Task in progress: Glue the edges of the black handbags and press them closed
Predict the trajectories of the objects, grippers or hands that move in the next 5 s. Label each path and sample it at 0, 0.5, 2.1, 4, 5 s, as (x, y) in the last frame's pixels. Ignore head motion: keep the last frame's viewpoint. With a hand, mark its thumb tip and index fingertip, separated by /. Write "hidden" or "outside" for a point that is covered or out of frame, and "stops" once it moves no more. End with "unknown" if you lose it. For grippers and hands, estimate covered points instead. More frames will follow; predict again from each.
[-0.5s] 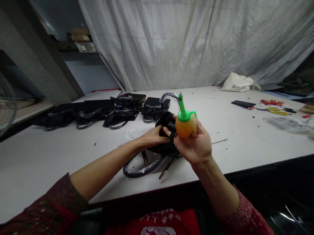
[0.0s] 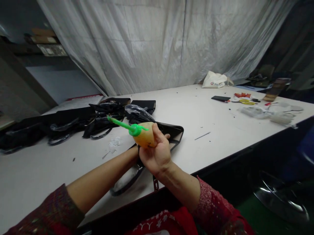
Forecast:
black handbag with plastic-wrapped handles: (148, 142) (149, 138) (146, 124) (129, 172) (134, 175)
glue squeeze bottle with green nozzle: (144, 134) (162, 123) (186, 129) (211, 149) (187, 150)
right hand: (155, 124)/(148, 123) (170, 115)/(164, 114) (197, 119)/(183, 118) (217, 140)/(210, 137) (185, 148)/(186, 141)

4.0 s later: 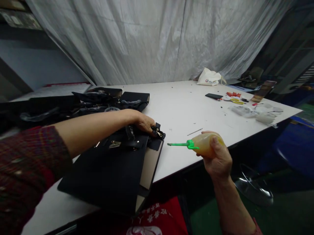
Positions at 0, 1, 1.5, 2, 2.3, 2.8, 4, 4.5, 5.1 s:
black handbag with plastic-wrapped handles: (117, 168) (123, 170) stops
glue squeeze bottle with green nozzle: (205, 145) (180, 146) (180, 142) (183, 140) (184, 140) (183, 143) (178, 151) (180, 152) (178, 159)
left hand: (155, 138)/(149, 137) (157, 143)/(153, 142) stops
right hand: (212, 136)/(205, 133) (178, 144)/(180, 136) (179, 141)/(181, 134) (182, 140)/(185, 133) (182, 140)/(185, 133) (182, 142)/(185, 134) (177, 149)/(178, 141) (180, 151)/(180, 142) (176, 161)/(176, 148)

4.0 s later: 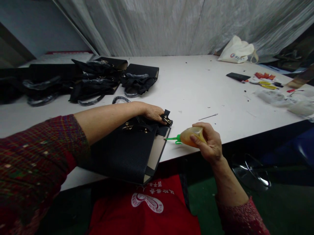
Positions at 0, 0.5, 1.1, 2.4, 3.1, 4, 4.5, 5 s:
glue squeeze bottle with green nozzle: (192, 137) (194, 139) (191, 147) (195, 129) (199, 128) (194, 130) (193, 138) (191, 139)
right hand: (190, 135)/(193, 126) (194, 138)/(196, 127) (188, 148)/(190, 134) (195, 131)/(199, 121) (196, 129)/(200, 118) (194, 132)/(199, 122) (191, 138)/(193, 127) (190, 143)/(193, 131)

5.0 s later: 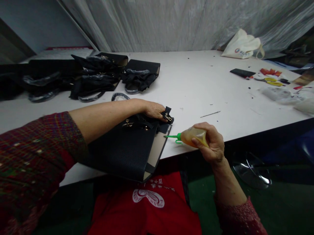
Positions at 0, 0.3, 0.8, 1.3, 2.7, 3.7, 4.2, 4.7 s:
black handbag with plastic-wrapped handles: (127, 147) (126, 147) (127, 147) (127, 147) (126, 147) (127, 135) stops
glue squeeze bottle with green nozzle: (193, 137) (192, 141) (192, 154) (190, 153) (188, 155) (191, 143) (191, 148) (192, 139)
left hand: (169, 123)/(161, 122) (168, 123)/(161, 123) (167, 123)/(162, 123) (167, 122)/(163, 123) (167, 123)/(162, 122) (160, 115)/(159, 114) unknown
right hand: (192, 141)/(195, 129) (190, 147)/(194, 133) (189, 156)/(191, 141) (188, 161)/(190, 145) (187, 164)/(191, 147) (190, 148)/(193, 134) (189, 152)/(191, 138) (191, 142)/(195, 130)

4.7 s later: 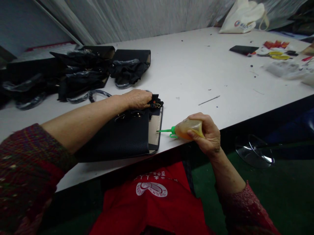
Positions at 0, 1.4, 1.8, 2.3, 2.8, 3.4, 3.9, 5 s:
black handbag with plastic-wrapped handles: (120, 133) hidden (110, 122) hidden hidden (101, 133) stops
glue squeeze bottle with green nozzle: (188, 130) (193, 134) (191, 128) (187, 135) (186, 132) (182, 128) (184, 124) (181, 126)
right hand: (187, 133)/(190, 119) (190, 138)/(194, 122) (188, 132)/(191, 116) (183, 139)/(185, 123) (182, 136)/(186, 121) (178, 128)/(180, 117) (180, 122)/(183, 114) (178, 130)/(180, 117)

